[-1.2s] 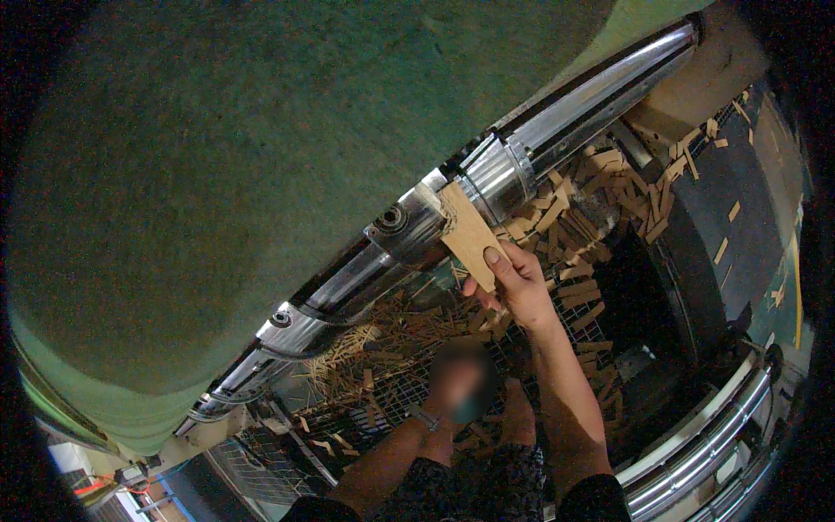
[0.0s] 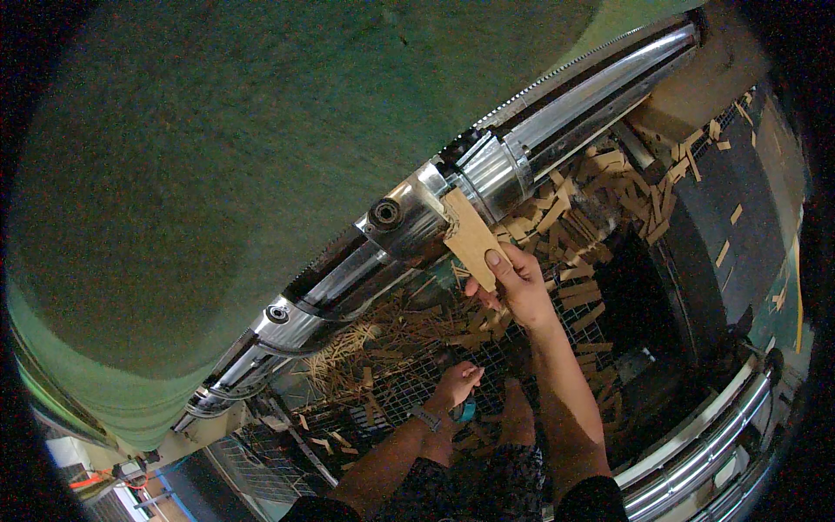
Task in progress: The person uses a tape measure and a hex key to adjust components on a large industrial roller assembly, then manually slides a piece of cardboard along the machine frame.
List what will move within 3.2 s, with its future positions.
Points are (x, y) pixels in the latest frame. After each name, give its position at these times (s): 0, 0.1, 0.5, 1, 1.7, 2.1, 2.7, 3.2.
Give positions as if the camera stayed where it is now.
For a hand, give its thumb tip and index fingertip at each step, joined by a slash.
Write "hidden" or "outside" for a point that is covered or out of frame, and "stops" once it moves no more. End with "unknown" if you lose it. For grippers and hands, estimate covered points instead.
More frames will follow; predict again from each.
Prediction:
brown cardboard strip: (471, 239) (471, 238) (482, 246) (586, 359) hidden hidden hidden hidden
teal tape measure: (465, 411) (464, 411) (463, 410) (469, 412) (479, 419) (471, 428) (429, 430) hidden
left hand: (479, 369)/(476, 375) (479, 368)/(477, 376) (476, 367)/(475, 377) (483, 369)/(478, 380) (489, 380)/(488, 376) (481, 389)/(476, 398) (436, 400)/(434, 403) (407, 420)/(408, 414)
right hand: (492, 250)/(473, 263) (492, 251)/(473, 263) (500, 260)/(486, 268) (571, 357)/(572, 357) (589, 359)/(592, 359) (546, 369)/(549, 370) (495, 346)/(500, 342) (421, 277)/(418, 256)

